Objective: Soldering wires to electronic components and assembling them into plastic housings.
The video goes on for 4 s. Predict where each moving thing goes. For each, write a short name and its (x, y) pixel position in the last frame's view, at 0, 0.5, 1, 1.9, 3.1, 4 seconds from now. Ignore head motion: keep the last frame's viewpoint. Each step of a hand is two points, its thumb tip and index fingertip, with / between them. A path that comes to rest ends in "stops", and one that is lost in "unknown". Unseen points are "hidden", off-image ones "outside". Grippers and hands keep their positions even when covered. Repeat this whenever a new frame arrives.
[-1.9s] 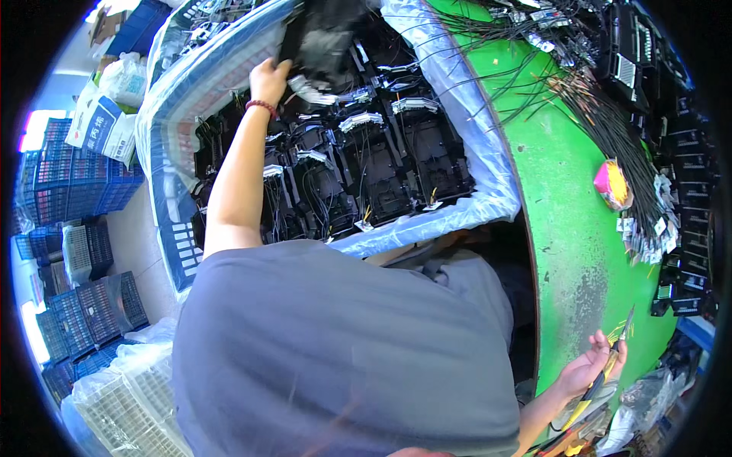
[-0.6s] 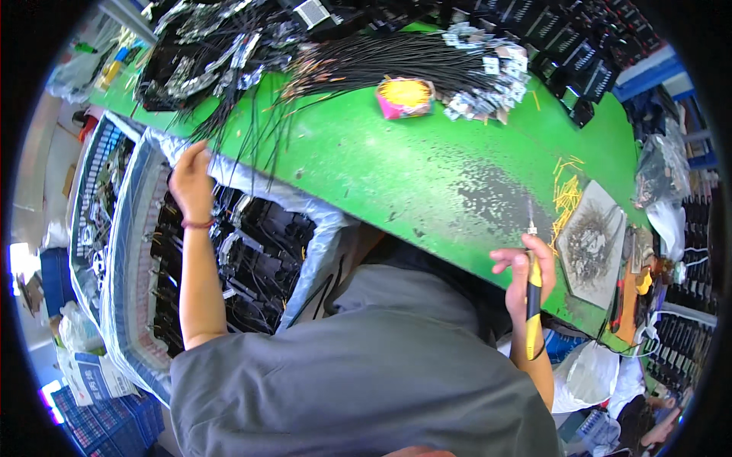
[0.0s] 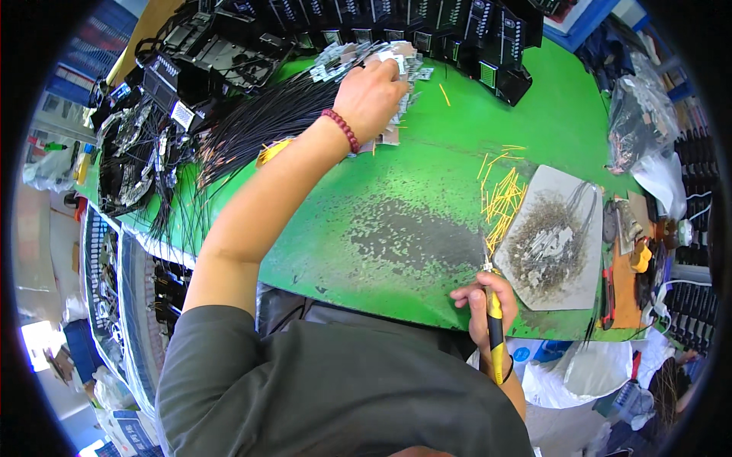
yellow and black soldering iron: (494, 316) (515, 321) (540, 326) (521, 318) (561, 341) (545, 339)
small circuit board with black cable: hidden (397, 61) (484, 257) (438, 269) stops
left hand: (397, 99)/(407, 88) (400, 103)/(399, 93) (478, 274)/(482, 262) (420, 242)/(419, 237) (450, 196)/(447, 189) (426, 242)/(427, 237)

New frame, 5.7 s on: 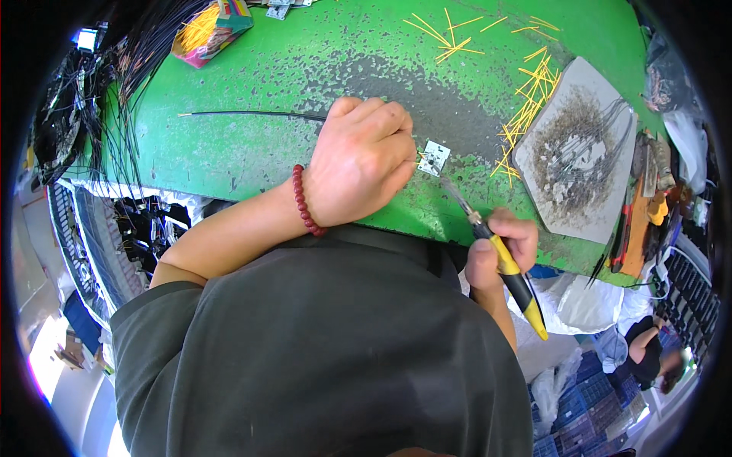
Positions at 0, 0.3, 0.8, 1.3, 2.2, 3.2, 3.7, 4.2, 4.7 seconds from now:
yellow and black soldering iron: (501, 258) (511, 261) (508, 258) (513, 260) (530, 232) (534, 239) (533, 237) (535, 241) (506, 256)
short yellow wire: hidden hidden (434, 37) (424, 66) (445, 112) (440, 118) (437, 114) (433, 120) (410, 159)
short yellow wire: hidden hidden hidden (421, 42) hidden hidden hidden (441, 132) (441, 132)
left hand: (404, 160)/(402, 159) (404, 151)/(400, 146) (417, 29)/(408, 22) (401, 74)/(401, 64) (423, 111)/(416, 106) (418, 117)/(412, 112) (417, 114)/(410, 109) (405, 121)/(401, 118) (392, 164)/(393, 159)
right hand: (474, 240)/(492, 223) (487, 244)/(506, 230) (487, 238)/(502, 226) (489, 234)/(508, 226) (505, 208)/(530, 195) (513, 218)/(531, 201) (510, 217)/(530, 201) (516, 223)/(533, 208) (485, 237)/(500, 225)

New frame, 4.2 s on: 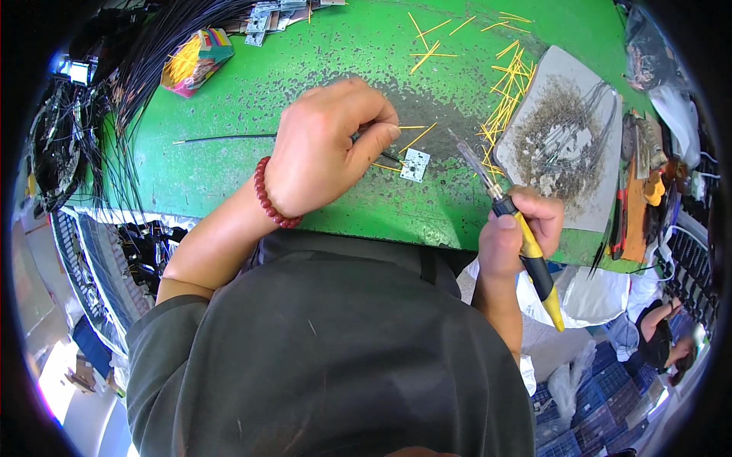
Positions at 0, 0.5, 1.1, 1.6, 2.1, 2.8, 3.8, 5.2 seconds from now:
yellow and black soldering iron: (524, 235) (497, 254) (490, 251) (497, 249) (478, 243) (502, 204) (498, 210) (584, 222)
short yellow wire: (411, 127) (394, 168) (397, 167) (403, 172) (392, 168) (377, 162) stops
chrome light module with black wires: hidden hidden hidden hidden hidden (95, 107) (45, 143) (611, 67)
left hand: (382, 131)/(379, 128) (376, 173)/(376, 169) (382, 171)/(379, 167) (383, 174)/(380, 171) (383, 180)/(375, 171) (90, 129)/(90, 137) (35, 173)/(37, 174) (576, 81)/(547, 71)
right hand: (501, 219)/(520, 203) (474, 237)/(489, 224) (464, 232)/(479, 220) (475, 232)/(492, 210) (451, 190)/(462, 169) (485, 168)/(497, 141) (475, 170)/(487, 142) (543, 163)/(600, 181)

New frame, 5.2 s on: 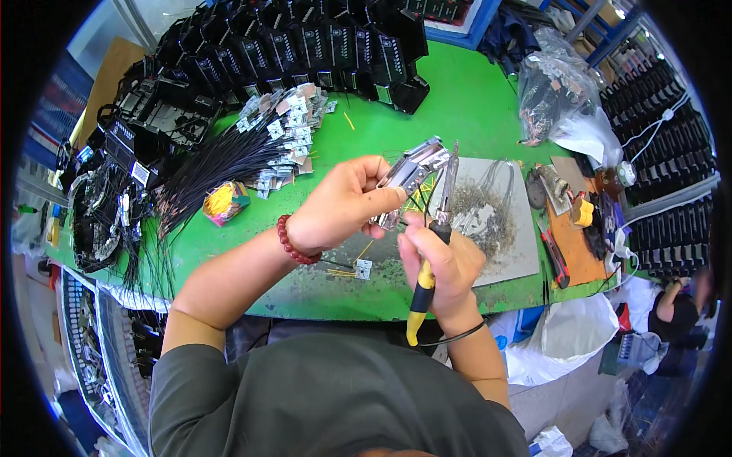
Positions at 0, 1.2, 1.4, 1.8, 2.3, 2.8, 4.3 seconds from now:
yellow and black soldering iron: (432, 254) (413, 275) (419, 270) (417, 273) (407, 277) (402, 268) (416, 283)
chrome light module with black wires: (409, 177) (260, 225) (263, 221) (268, 214) (256, 231) stops
left hand: (404, 192)/(397, 193) (315, 234)/(321, 221) (307, 227)/(313, 218) (303, 242)/(307, 236) (325, 240)/(320, 233) (364, 258)/(367, 253) (368, 280)/(365, 276)
right hand: (406, 237)/(415, 229) (394, 261)/(392, 254) (398, 258)/(396, 249) (399, 263)/(396, 257) (391, 267)/(380, 254) (381, 259)/(375, 246) (383, 279)/(391, 258)

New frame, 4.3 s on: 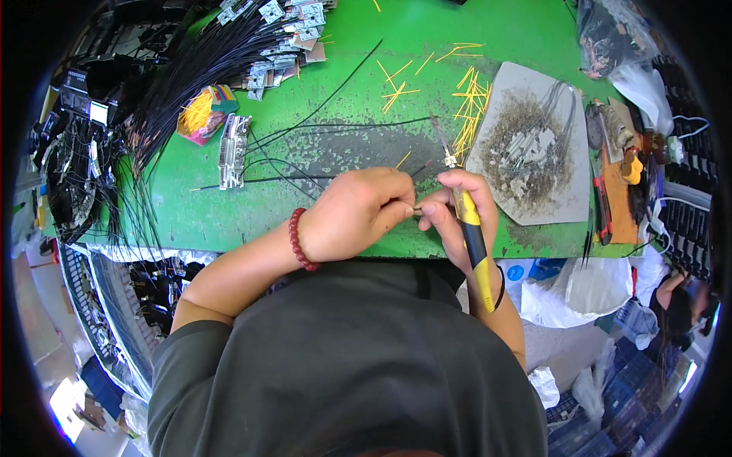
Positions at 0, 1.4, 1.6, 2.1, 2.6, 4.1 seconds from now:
yellow and black soldering iron: (469, 217) (452, 221) (482, 217) (556, 247) (547, 246) (494, 243)
left hand: (404, 207)/(401, 201) (395, 210)/(393, 203) (389, 199)/(389, 193) (396, 199)/(397, 193) (395, 193)/(392, 190) unknown
right hand: (424, 206)/(438, 179) (418, 202)/(431, 178) (453, 196)/(463, 176) (548, 222)/(551, 205) (531, 216)/(541, 212) (466, 227)/(475, 219)

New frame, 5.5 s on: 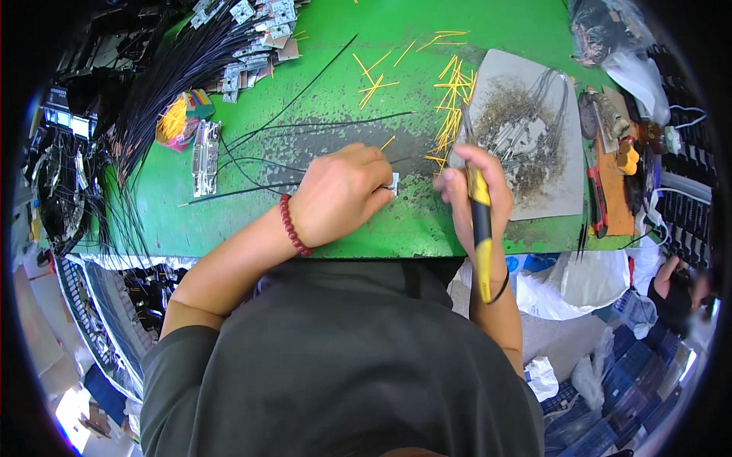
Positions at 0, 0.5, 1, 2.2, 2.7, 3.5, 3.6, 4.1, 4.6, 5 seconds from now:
yellow and black soldering iron: (479, 200) (468, 213) (469, 208) (460, 220) (526, 231) (550, 242) (548, 239) (494, 243) (482, 237) (481, 237)
left hand: (384, 194)/(379, 187) (386, 176)/(387, 171) (390, 193)/(388, 189) (396, 203)/(391, 200) (380, 190)/(378, 189) (379, 185)/(374, 183) (377, 185)/(373, 184) (381, 184)/(376, 182) (387, 182)/(380, 180) (388, 179)/(380, 178)
right hand: (445, 174)/(454, 150) (430, 178)/(458, 156) (427, 192)/(452, 163) (419, 200)/(446, 171) (525, 220)/(520, 167) (534, 216)/(540, 210) (532, 213)/(537, 208) (470, 228)/(479, 216) (453, 219)/(463, 211) (452, 219)/(463, 211)

